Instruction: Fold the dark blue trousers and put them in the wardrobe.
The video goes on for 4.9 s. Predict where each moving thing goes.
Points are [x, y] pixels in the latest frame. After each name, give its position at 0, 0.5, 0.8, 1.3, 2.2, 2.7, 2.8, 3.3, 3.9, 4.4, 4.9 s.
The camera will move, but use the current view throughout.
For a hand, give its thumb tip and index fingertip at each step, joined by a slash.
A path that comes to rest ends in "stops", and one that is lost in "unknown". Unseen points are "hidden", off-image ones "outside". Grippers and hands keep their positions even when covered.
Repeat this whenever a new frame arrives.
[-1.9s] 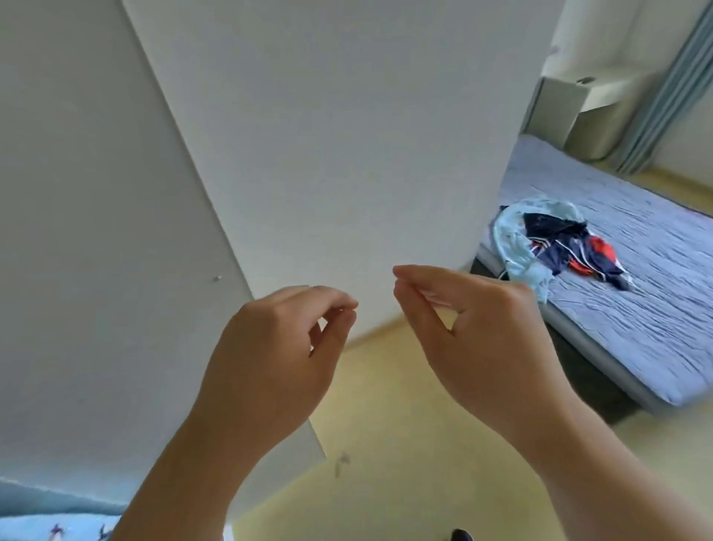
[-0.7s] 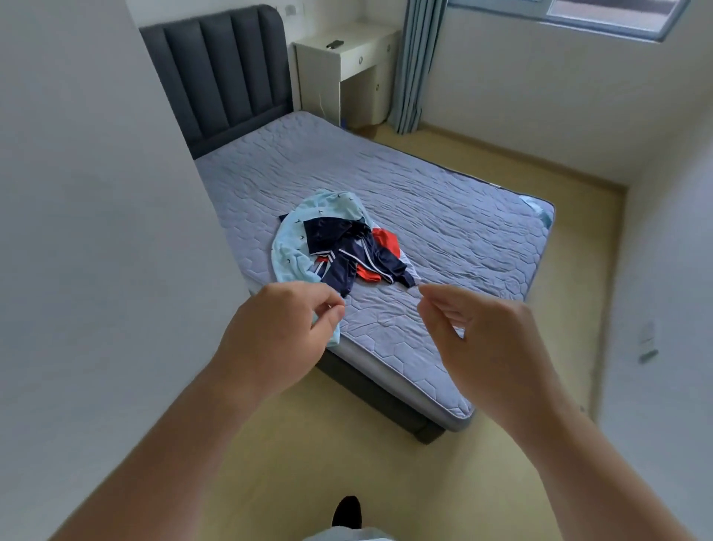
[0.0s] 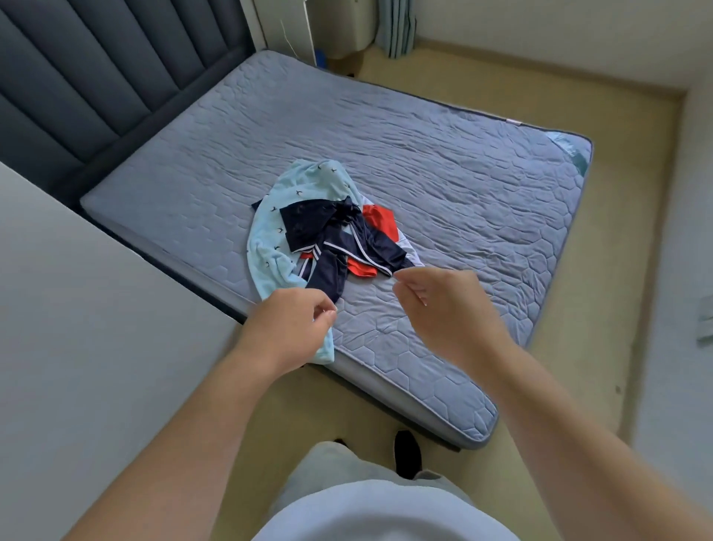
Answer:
dark blue trousers with white stripes: [332, 232] [332, 232] [332, 232] [334, 237] [334, 210] [389, 235] [402, 233] [403, 239] [433, 255] [406, 234] [394, 244]
left hand: [330, 309]/[334, 310] [305, 284]/[309, 280] [318, 282]/[318, 280] [323, 284]/[320, 286] [321, 223]/[330, 216] [395, 199]/[390, 194] [409, 178]/[391, 180] [364, 180]/[351, 170] [439, 190]/[436, 186] [434, 71]/[459, 71] [378, 74]/[393, 61]
right hand: [405, 282]/[414, 298] [351, 259]/[348, 266] [341, 270]/[345, 267] [338, 276]/[341, 277] [357, 261]/[365, 255] [397, 234]/[397, 236] [392, 251]/[396, 241] [446, 216]/[430, 214] [461, 140]/[454, 108] [427, 235]/[427, 158] [432, 257]/[437, 242]

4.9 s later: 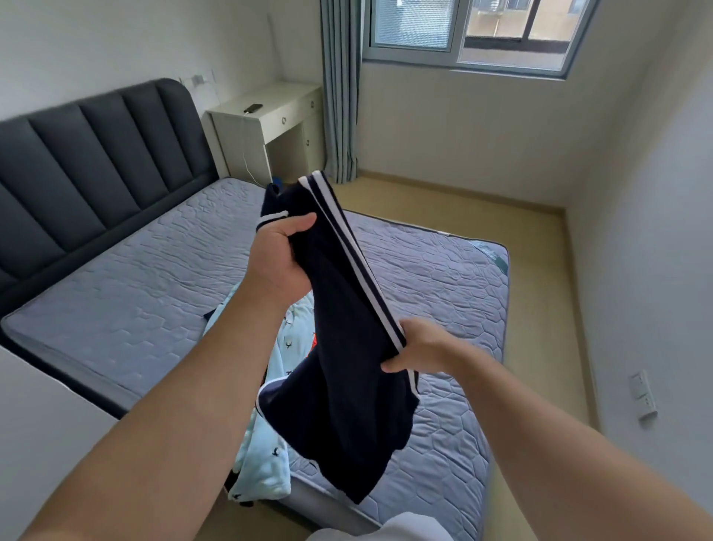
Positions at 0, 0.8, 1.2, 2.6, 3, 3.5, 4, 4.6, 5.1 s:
dark blue trousers with white stripes: [348, 351] [417, 374] [397, 351] [374, 350] [379, 339] [424, 286] [454, 255] [452, 255] [470, 263]
left hand: [321, 223]/[333, 212] [429, 335]/[425, 313] [392, 286]/[380, 300] [314, 230]/[314, 241] [305, 223]/[319, 210] [337, 154]/[368, 161] [412, 79]/[393, 79] [411, 71]/[402, 47] [417, 26]/[419, 20]
right hand: [382, 367]/[386, 351] [417, 256]/[412, 259] [438, 280]/[431, 276] [450, 300]/[435, 298] [481, 274]/[460, 273] [538, 176]/[519, 168] [604, 92]/[584, 91] [614, 87]/[619, 81] [686, 47]/[705, 27]

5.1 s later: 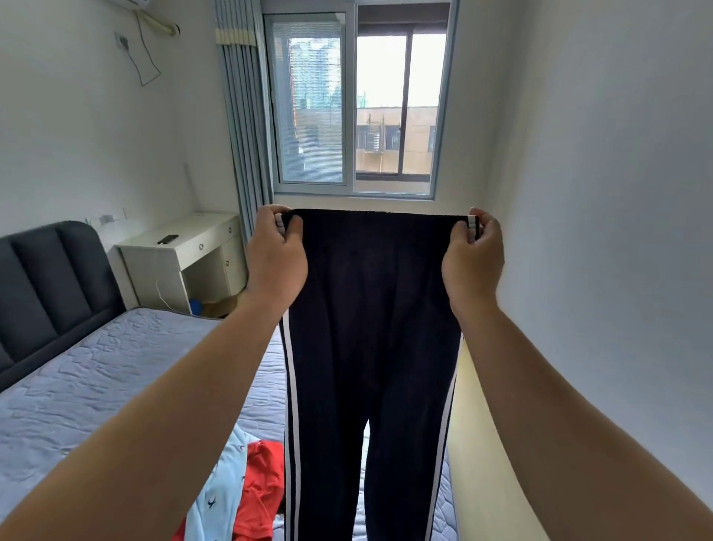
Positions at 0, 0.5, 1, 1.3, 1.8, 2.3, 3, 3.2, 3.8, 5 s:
dark blue trousers with white stripes: [370, 385] [378, 391] [375, 359] [379, 354] [400, 362] [393, 372] [365, 389] [368, 392] [405, 407] [409, 412]
left hand: [296, 217]/[296, 215] [303, 233]/[309, 227] [286, 214]/[295, 193] [367, 220]/[376, 198] [412, 249]/[407, 225] [385, 274]/[386, 249] [352, 283]/[364, 265] [346, 293]/[359, 277] [363, 307]/[363, 294] [366, 352]/[372, 332]
right hand: [464, 224]/[471, 211] [465, 234]/[466, 236] [522, 227]/[514, 227] [445, 190]/[438, 201] [416, 213]/[410, 219] [405, 244]/[399, 248] [377, 312]/[403, 314] [381, 300]/[403, 312] [394, 286]/[420, 299] [417, 266]/[447, 286]

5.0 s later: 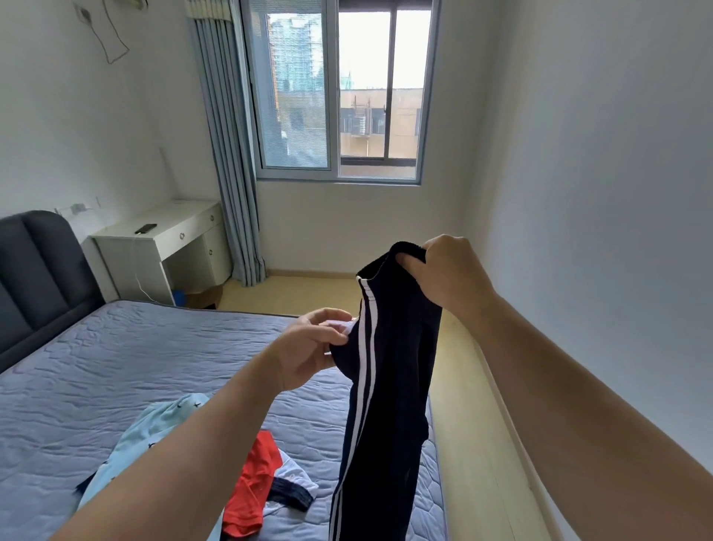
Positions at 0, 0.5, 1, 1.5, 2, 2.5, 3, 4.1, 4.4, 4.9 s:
dark blue trousers with white stripes: [390, 402] [395, 408] [391, 412] [374, 408] [361, 408] [379, 407] [373, 412] [377, 408] [382, 405] [359, 386]
left hand: [346, 342]/[353, 322] [386, 368]/[393, 342] [344, 335]/[355, 335] [345, 330]/[355, 307] [330, 294]/[313, 342] [346, 316]/[353, 300] [347, 295]/[357, 306] [348, 306]/[369, 295] [371, 282]/[372, 275] [379, 246]/[366, 245]
right hand: [397, 252]/[428, 273] [398, 251]/[431, 277] [395, 252]/[432, 281] [393, 249]/[431, 278] [372, 253]/[409, 281] [375, 256]/[412, 285] [380, 263]/[418, 289] [381, 292]/[405, 302] [401, 294]/[429, 300] [405, 266]/[432, 275]

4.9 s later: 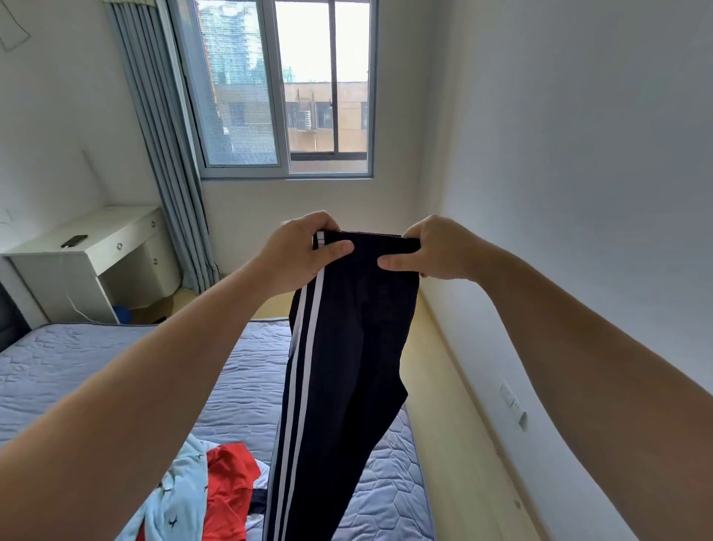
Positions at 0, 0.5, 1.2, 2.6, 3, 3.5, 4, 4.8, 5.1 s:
dark blue trousers with white stripes: [343, 385] [338, 394] [374, 338] [375, 392] [373, 463] [371, 505] [375, 448] [372, 444] [370, 445]
left hand: [351, 242]/[337, 242] [331, 264]/[333, 263] [357, 259]/[358, 256] [352, 448]/[343, 443] outside outside [363, 505]/[371, 505] [357, 398]/[350, 396] [356, 401]/[353, 395]
right hand: [379, 260]/[404, 267] [367, 262]/[372, 262] [382, 259]/[388, 258] [385, 438]/[382, 439] outside outside [400, 504]/[399, 503] [373, 395]/[374, 395] [371, 399]/[372, 395]

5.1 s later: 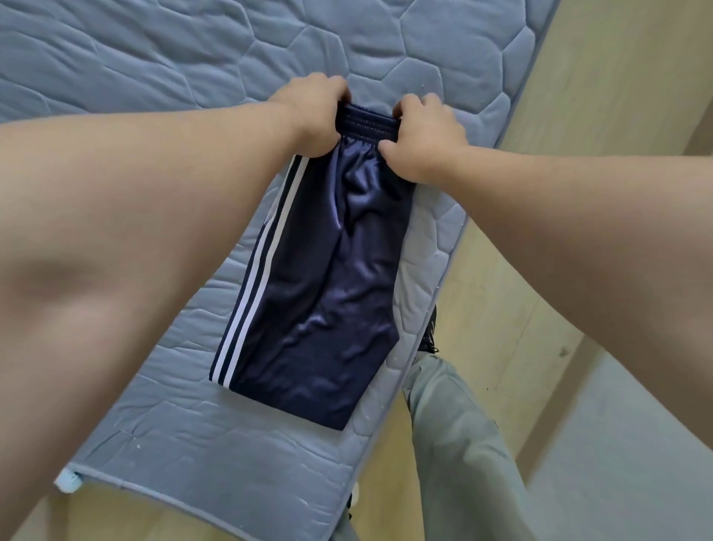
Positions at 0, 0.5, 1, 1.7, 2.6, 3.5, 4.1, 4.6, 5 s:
dark blue trousers with white stripes: [325, 273] [323, 283] [322, 284] [339, 246] [313, 316] [298, 330] [298, 331] [252, 428] outside
left hand: [336, 130]/[343, 96] [323, 164]/[335, 135] [320, 142]/[333, 132] [379, 269]/[327, 223] [297, 273]/[283, 240] [249, 358]/[229, 350] [267, 377]/[263, 370] [217, 448]/[221, 437] outside
right hand: [381, 143]/[399, 117] [376, 174]/[388, 145] [373, 170]/[385, 149] [350, 122]/[380, 110] [291, 238]/[308, 206] [283, 390]/[273, 369] [307, 394]/[314, 403] [271, 456]/[254, 450] outside

